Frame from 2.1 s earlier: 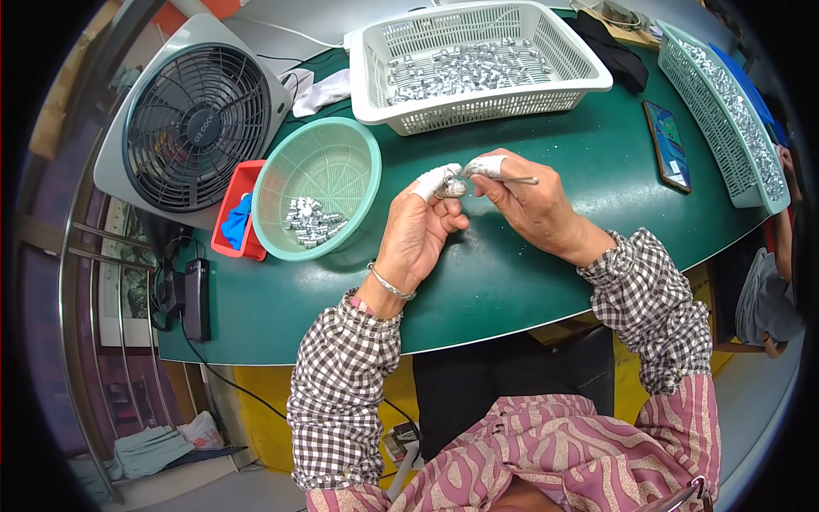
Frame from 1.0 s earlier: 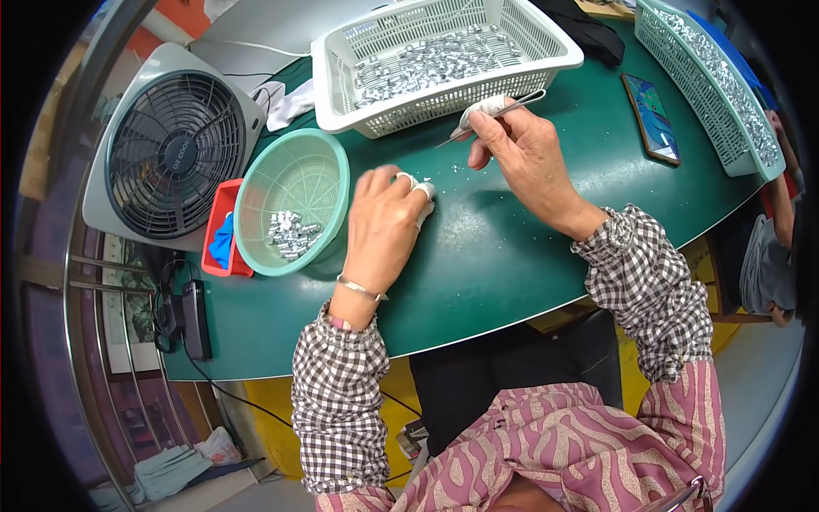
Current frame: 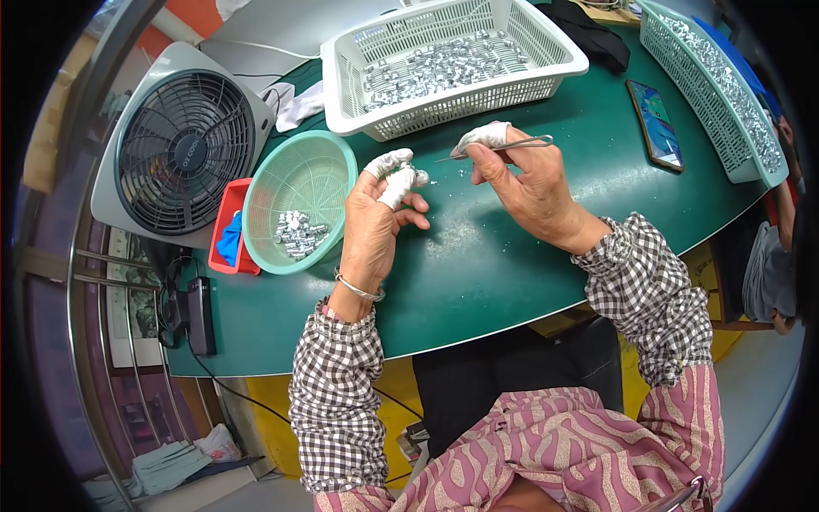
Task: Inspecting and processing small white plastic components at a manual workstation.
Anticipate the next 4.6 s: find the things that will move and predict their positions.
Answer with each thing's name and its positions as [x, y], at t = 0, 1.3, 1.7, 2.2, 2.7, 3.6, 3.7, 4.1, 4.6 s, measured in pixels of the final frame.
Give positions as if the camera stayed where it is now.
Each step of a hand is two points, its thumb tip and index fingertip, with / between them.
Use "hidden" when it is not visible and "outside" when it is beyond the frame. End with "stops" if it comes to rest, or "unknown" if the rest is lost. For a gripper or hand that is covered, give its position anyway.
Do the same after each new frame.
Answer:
thin metal deburring tool: [496, 148] [464, 192] [465, 198] [452, 198] [446, 205] [463, 191] [466, 181] [469, 179] [472, 172]
small silvery-white component: [409, 168] [422, 177] [428, 178] [424, 179] [417, 175] [409, 166] [413, 167] hidden hidden
left hand: [410, 175]/[411, 157] [425, 188]/[414, 167] [427, 189]/[417, 165] [410, 174]/[438, 175] [418, 175]/[441, 176] [398, 170]/[413, 165] [408, 170]/[419, 166] [428, 191]/[421, 174] [427, 198]/[417, 193]
right hand: [471, 154]/[464, 151] [454, 189]/[454, 181] [450, 194]/[463, 195] [446, 202]/[463, 201] [456, 217]/[468, 214] [455, 196]/[475, 202] [459, 184]/[478, 191] [458, 178]/[476, 187] [463, 172]/[483, 184]

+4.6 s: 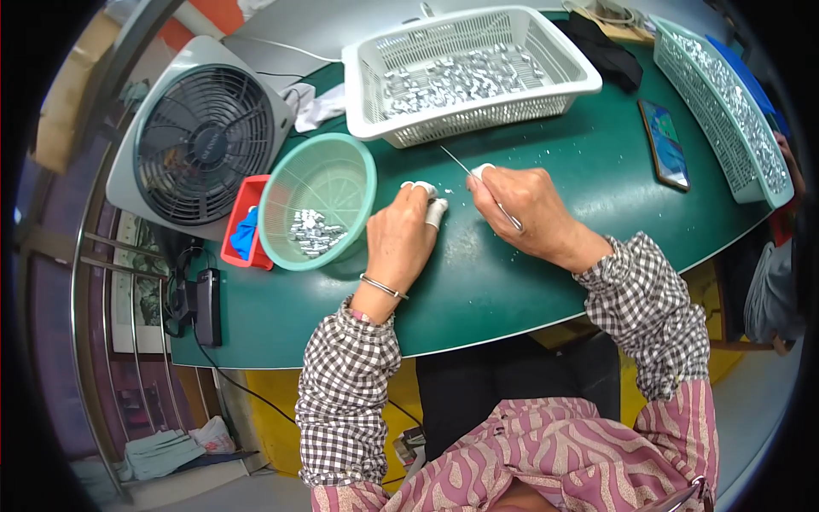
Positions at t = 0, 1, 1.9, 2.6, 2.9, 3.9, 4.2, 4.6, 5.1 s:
thin metal deburring tool: [482, 186] [488, 186] [488, 179] [476, 216] [475, 214] [463, 216] [463, 213] [465, 197] [483, 198]
small silvery-white component: hidden hidden [450, 185] [428, 182] [430, 182] [430, 190] [438, 191] [444, 188] [447, 187]
left hand: [439, 207]/[430, 202] [324, 210]/[317, 207] [446, 193]/[455, 188] [418, 186]/[429, 172] [419, 188]/[430, 174] [418, 184]/[446, 190] [422, 184]/[448, 191] [432, 185]/[457, 192] [431, 185]/[458, 194]
right hand: [474, 185]/[493, 197] [481, 182]/[495, 194] [481, 175]/[499, 189] [467, 214]/[491, 226] [467, 212]/[490, 223] [459, 222]/[481, 224] [448, 218]/[467, 224] [449, 200]/[460, 216] [461, 205]/[470, 222]

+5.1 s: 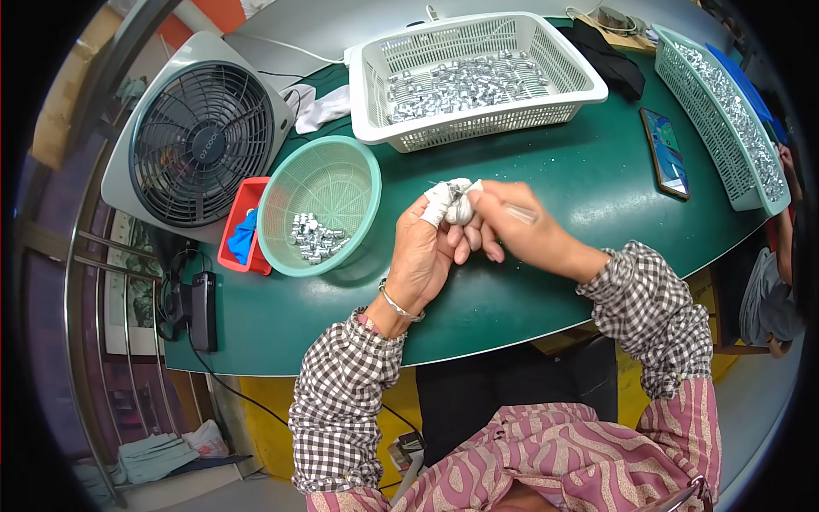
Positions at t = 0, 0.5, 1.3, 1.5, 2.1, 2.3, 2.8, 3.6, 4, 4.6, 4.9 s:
thin metal deburring tool: [491, 202] [466, 219] [467, 219] [465, 208] [469, 217] [465, 209] [470, 216] [500, 184] [501, 181] [506, 181] [511, 182]
small silvery-white component: [454, 191] [438, 193] [438, 193] [451, 196] [443, 191] [451, 196] [443, 191] [423, 183] [427, 192] [435, 193] [446, 190]
left hand: [439, 188]/[465, 198] [426, 185]/[453, 193] [425, 187]/[451, 193] [437, 190]/[462, 200] [426, 187]/[451, 192] [437, 190]/[462, 199] [428, 185]/[454, 194] [412, 185]/[433, 180] [414, 187]/[433, 187] [428, 189]/[441, 190] [448, 203]/[439, 192]
right hand: [470, 209]/[477, 226] [473, 226]/[486, 230] [467, 227]/[480, 229] [472, 226]/[487, 228] [472, 220]/[482, 225] [472, 222]/[486, 229] [472, 222]/[487, 227] [488, 179]/[480, 208] [492, 174]/[487, 193] [490, 174]/[480, 170] [484, 176]/[478, 165]

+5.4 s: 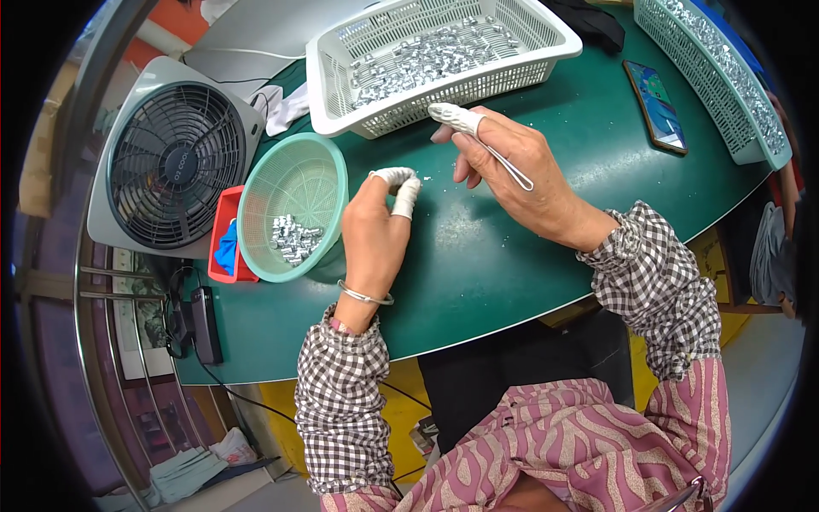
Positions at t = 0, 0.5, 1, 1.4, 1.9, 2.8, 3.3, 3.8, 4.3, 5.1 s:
thin metal deburring tool: [485, 146] [480, 154] [464, 177] [463, 172] [466, 164] [482, 134] [484, 137] [491, 137] [493, 132] [478, 172]
left hand: [414, 188]/[409, 182] [390, 175]/[409, 168] [397, 176]/[417, 170] [406, 180]/[421, 177] [410, 180]/[423, 178] [419, 190]/[406, 183] [417, 144]/[406, 141] [328, 132]/[322, 127] [311, 198]/[311, 192] [393, 171]/[411, 157]
right hand: [455, 148]/[444, 139] [450, 160]/[444, 158] [442, 185]/[439, 173] [440, 188]/[438, 179] [441, 174]/[436, 172] [455, 140]/[460, 153] [464, 142]/[463, 149] [471, 138]/[467, 146] [472, 136]/[466, 141] [460, 170]/[446, 160]

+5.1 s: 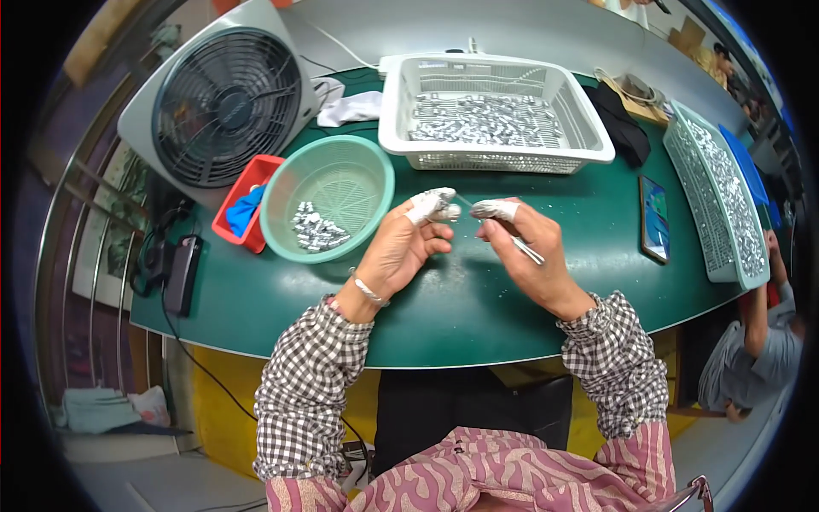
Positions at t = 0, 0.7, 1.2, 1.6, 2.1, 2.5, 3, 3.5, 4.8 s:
thin metal deburring tool: [502, 230] [487, 239] [485, 237] [476, 241] [448, 252] [439, 236] [462, 227] [450, 248] [462, 238]
small silvery-white component: [444, 202] [442, 210] [440, 211] [438, 211] [417, 216] [425, 213] [429, 213] [433, 213] [448, 211]
left hand: [428, 204]/[444, 198] [425, 208]/[443, 202] [427, 211]/[442, 203] [425, 210]/[433, 201] [406, 198]/[421, 194] [414, 202]/[438, 211] [425, 203]/[449, 210] [423, 200]/[449, 212] [438, 203]/[465, 212]
right hand: [488, 223]/[479, 212] [476, 233]/[467, 220] [474, 235]/[466, 222] [467, 237]/[461, 223] [442, 250]/[458, 251] [446, 253]/[455, 254] [449, 227]/[450, 240] [450, 258]/[460, 252] [459, 246]/[476, 254]

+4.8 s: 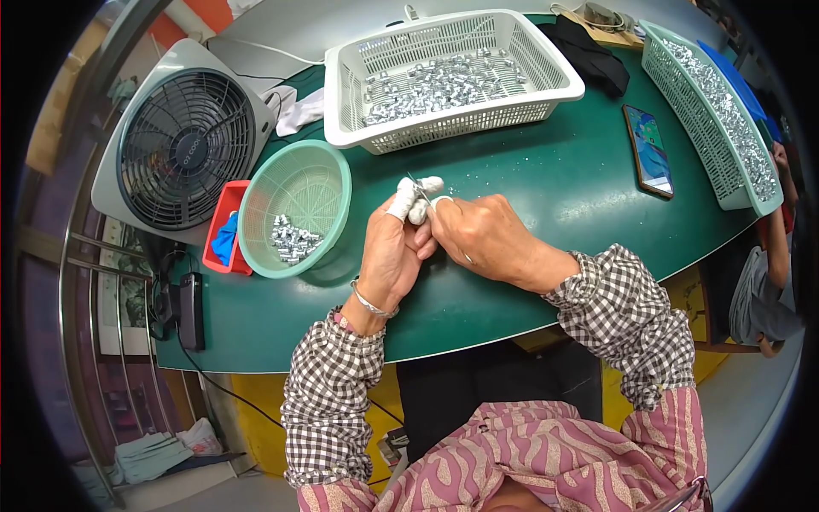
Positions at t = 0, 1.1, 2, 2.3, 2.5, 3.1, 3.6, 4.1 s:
thin metal deburring tool: [438, 215] [460, 199] [455, 200] [469, 173] [470, 185] [467, 176] [492, 146] [495, 145]
left hand: [404, 184]/[437, 187] [386, 178]/[406, 173] [398, 186]/[418, 180] [411, 189]/[427, 188] [411, 185]/[428, 185] [412, 186]/[427, 181] [421, 196]/[410, 188] [415, 213]/[402, 211]
right hand: [437, 224]/[456, 229] [452, 197]/[443, 175] [442, 200]/[433, 191] [450, 186]/[443, 184] [451, 184]/[444, 182] [447, 185]/[440, 183] [472, 149]/[462, 162] [475, 148]/[464, 160]

